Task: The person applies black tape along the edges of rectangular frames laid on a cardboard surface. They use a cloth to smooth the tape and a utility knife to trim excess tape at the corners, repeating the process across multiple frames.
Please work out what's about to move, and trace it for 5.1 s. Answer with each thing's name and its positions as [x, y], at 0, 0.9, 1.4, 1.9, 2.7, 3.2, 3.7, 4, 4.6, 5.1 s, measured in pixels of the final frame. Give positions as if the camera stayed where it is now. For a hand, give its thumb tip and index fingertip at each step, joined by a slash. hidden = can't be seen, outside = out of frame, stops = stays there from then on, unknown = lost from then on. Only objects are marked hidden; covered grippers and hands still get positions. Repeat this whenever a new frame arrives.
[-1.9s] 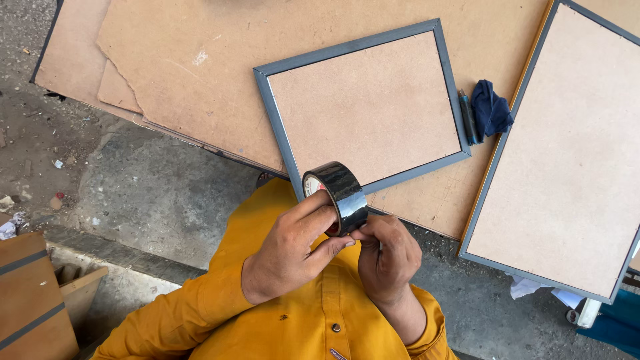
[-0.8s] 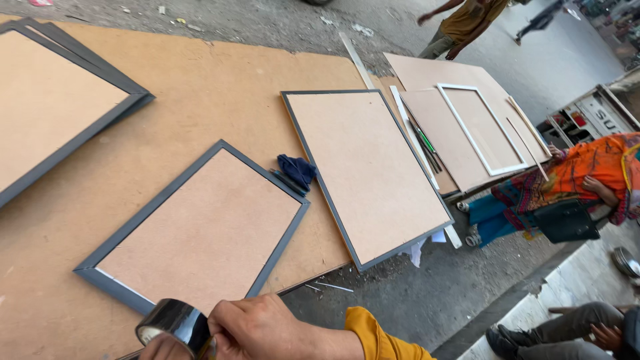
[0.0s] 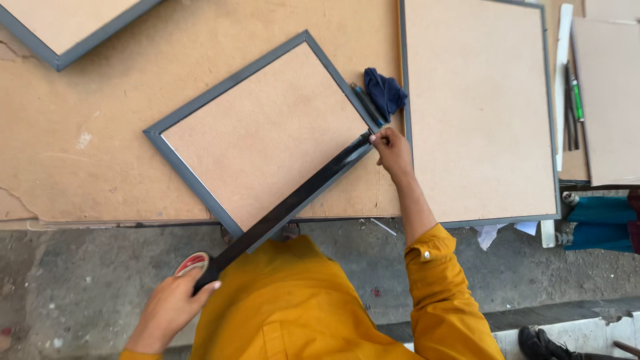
black tape roll: [196, 270] [221, 242] [229, 241] [226, 246] [226, 254] [229, 247] [233, 244] [234, 246] [235, 250] [239, 255]
dark blue cloth: [384, 93] [384, 93] [384, 93] [424, 86] [306, 180] [375, 106] [403, 116] [402, 102] [287, 300] [275, 293]
utility knife: [367, 104] [367, 104] [367, 104] [367, 104] [367, 104] [367, 104] [380, 95] [385, 96] [306, 286] [285, 245]
left hand: [221, 278]/[205, 267] [236, 252]/[227, 236] [240, 243]/[232, 233] [237, 243]/[233, 230] [232, 254]/[237, 234] [242, 244]/[237, 233] [240, 240]/[236, 228] [241, 244]/[235, 236] [243, 248]/[237, 238] [250, 253]/[236, 256]
right hand: [371, 132]/[376, 136] [381, 124]/[391, 132] [384, 123]/[394, 133] [433, 76]/[435, 74] [311, 191]/[309, 187] [381, 99]/[390, 87] [380, 101]/[391, 87] [386, 102]/[395, 89] [301, 305]/[298, 272] [290, 264]/[284, 253]

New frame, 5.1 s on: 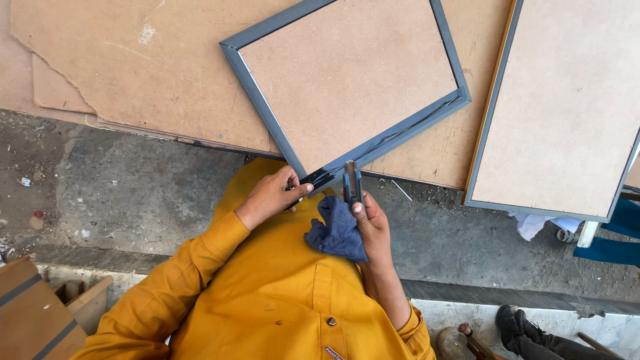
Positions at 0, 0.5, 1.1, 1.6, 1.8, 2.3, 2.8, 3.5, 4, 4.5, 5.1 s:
black tape roll: [298, 188] [297, 189] [290, 194] [329, 211] [352, 211] [352, 184] [267, 146] [250, 131] [268, 126] [271, 121] [261, 150]
dark blue cloth: [335, 230] [318, 227] [325, 217] [368, 196] [385, 193] [408, 218] [425, 68] [431, 27] [437, 9] [429, 3] [283, 82]
utility knife: [352, 187] [325, 192] [345, 176] [391, 149] [417, 149] [462, 153] outside outside outside outside [271, 37]
small grey-edged picture frame: [347, 78] [347, 78] [347, 78] [378, 68] [383, 69] [407, 63] [383, 46] stops
left hand: [311, 188]/[294, 188] [305, 184]/[302, 173] [304, 181]/[307, 170] [344, 191]/[338, 186] [361, 196]/[354, 190] [356, 177]/[353, 164] [284, 150]/[270, 118] [270, 113]/[254, 123] [280, 118]/[259, 127] [281, 121]/[259, 122] [279, 117]/[262, 121]
right hand: [355, 206]/[347, 195] [330, 208]/[339, 200] [341, 198]/[351, 191] [377, 173]/[385, 171] [391, 170]/[399, 166] [397, 180]/[392, 163] [432, 8]/[436, 14] outside outside outside [314, 105]/[308, 81]

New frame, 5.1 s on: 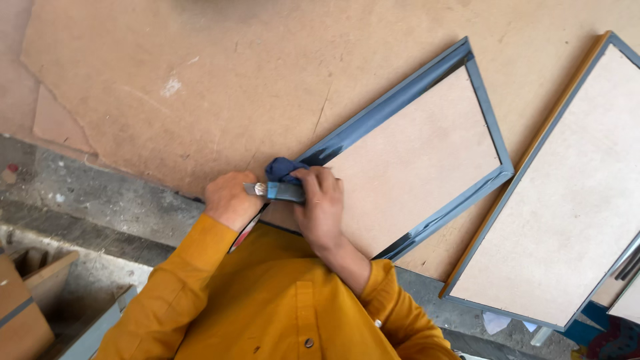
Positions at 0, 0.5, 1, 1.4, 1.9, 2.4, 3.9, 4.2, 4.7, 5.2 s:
black tape roll: [247, 228] [252, 224] [241, 228] [252, 226] [255, 228] [252, 255] [296, 239] [267, 221] [266, 228] [263, 229]
dark blue cloth: [285, 170] [475, 38] [269, 175] [289, 219] [303, 253] [383, 194] [334, 234] [314, 222] [371, 75] [366, 70]
utility knife: [280, 191] [489, 39] [280, 185] [303, 201] [331, 229] [421, 157] [341, 174] [298, 158] outside outside
left hand: [273, 196]/[255, 194] [280, 195]/[253, 193] [269, 203]/[253, 201] [266, 194]/[253, 194] [270, 193]/[255, 193] [231, 226]/[240, 219] [299, 228]/[299, 221] [262, 217]/[272, 195] [275, 231]/[271, 210] [269, 228]/[267, 213]
right hand: [311, 196]/[311, 177] [477, 53]/[493, 55] [285, 190]/[292, 181] [308, 216]/[314, 200] [325, 231]/[334, 218] [412, 173]/[414, 169] [315, 216]/[314, 185] [287, 191]/[291, 178] [349, 16]/[358, 15] [325, 1]/outside

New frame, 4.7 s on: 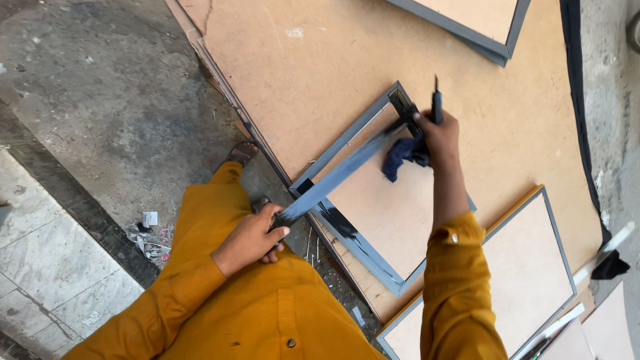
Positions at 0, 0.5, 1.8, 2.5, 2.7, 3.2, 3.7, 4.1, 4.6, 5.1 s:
black tape roll: [277, 224] [269, 224] [281, 215] [274, 213] [273, 213] [274, 214] [278, 216] [299, 112] outside [375, 231]
dark blue cloth: [404, 155] [395, 151] [308, 185] [293, 264] [320, 252] [308, 241] [347, 237] [404, 243] [372, 237] [394, 305]
utility knife: [437, 104] [410, 89] [303, 196] [289, 234] [321, 221] [309, 213] [363, 220] [425, 235] [401, 228] [424, 251]
small grey-edged picture frame: [385, 190] [385, 190] [385, 190] [385, 190] [385, 190] [385, 190] [418, 182] [365, 187] [372, 131] [392, 157]
left hand: [288, 230]/[286, 211] [279, 225]/[278, 212] [288, 210]/[282, 210] [287, 205]/[279, 203] [282, 200]/[278, 201] [284, 198]/[280, 201] [292, 201]/[293, 201] [331, 121]/[323, 111] [360, 12]/outside [386, 230]/[389, 229]
right hand: [413, 115]/[416, 118] [396, 98]/[407, 106] [323, 201]/[323, 179] [296, 239]/[300, 223] [315, 230]/[330, 230] [308, 222]/[324, 228] [356, 221]/[362, 222] [420, 232]/[420, 242] [392, 231]/[383, 231] [404, 261]/[401, 232]

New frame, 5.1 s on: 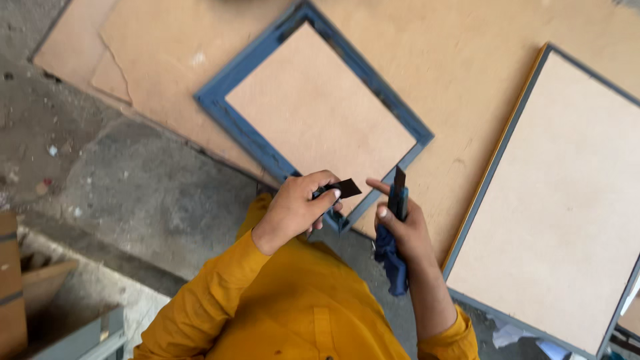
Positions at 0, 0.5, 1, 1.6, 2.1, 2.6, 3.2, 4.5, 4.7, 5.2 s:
black tape roll: [325, 198] [300, 246] [310, 249] [308, 252] [307, 255] [303, 249] [307, 246] [312, 255] [309, 268] outside
dark blue cloth: [391, 260] [411, 199] [417, 184] [420, 179] [410, 190] [324, 235] [344, 201] [345, 275] [331, 246] [391, 59]
utility knife: [398, 195] [426, 149] [422, 132] [431, 127] [439, 146] [321, 246] [339, 205] [360, 246] [345, 216] outside
left hand: [333, 192]/[341, 190] [310, 247]/[306, 232] [320, 243]/[316, 238] [320, 246]/[316, 237] [317, 244]/[317, 236] [313, 242]/[314, 242] [313, 242]/[314, 242] [318, 242]/[321, 243] [317, 251]/[318, 256] outside
right hand: [376, 213]/[373, 188] [402, 157]/[406, 159] [413, 143]/[421, 146] [413, 137]/[427, 144] [420, 152]/[437, 154] [342, 242]/[339, 225] [355, 211]/[352, 190] [353, 249]/[359, 242] [338, 222]/[341, 216] [392, 27]/[403, 15]

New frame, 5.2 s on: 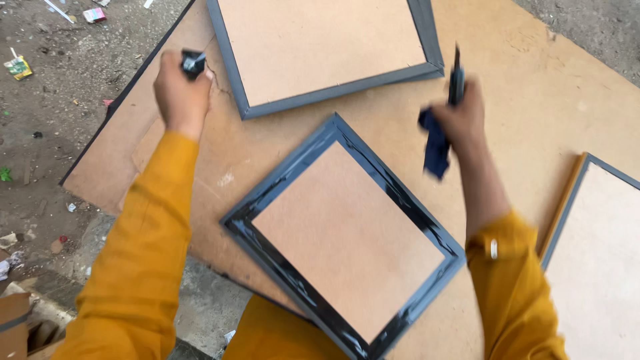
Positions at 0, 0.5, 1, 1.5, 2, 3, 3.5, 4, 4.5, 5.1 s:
black tape roll: [192, 65] [220, 45] [234, 128] [335, 280] [320, 359] [293, 346] [324, 333] [351, 321] [339, 332] [342, 331]
dark blue cloth: [435, 142] [431, 62] [366, 348] outside outside [450, 313] outside outside [414, 307] [414, 300]
utility knife: [456, 80] [435, 21] [408, 309] [431, 353] [425, 302] [491, 277] outside outside [421, 276] [418, 280]
grey-edged picture frame: [322, 42] [329, 42] [345, 201] [338, 221] stops
left hand: [212, 69]/[193, 59] [221, 25]/[210, 14] [259, 134]/[253, 121] [339, 281]/[338, 269] outside/[333, 333] [319, 339]/[315, 322] [408, 310]/[403, 297] [367, 316]/[362, 307] [354, 321]/[354, 312] [352, 323]/[353, 319]
right hand: [436, 109]/[449, 96] [437, 29]/[441, 25] [388, 310]/[394, 306] outside/[404, 330] [408, 309]/[412, 307] [474, 271]/[479, 268] outside [539, 358]/[526, 353] [414, 283]/[437, 279] [416, 287]/[427, 280]

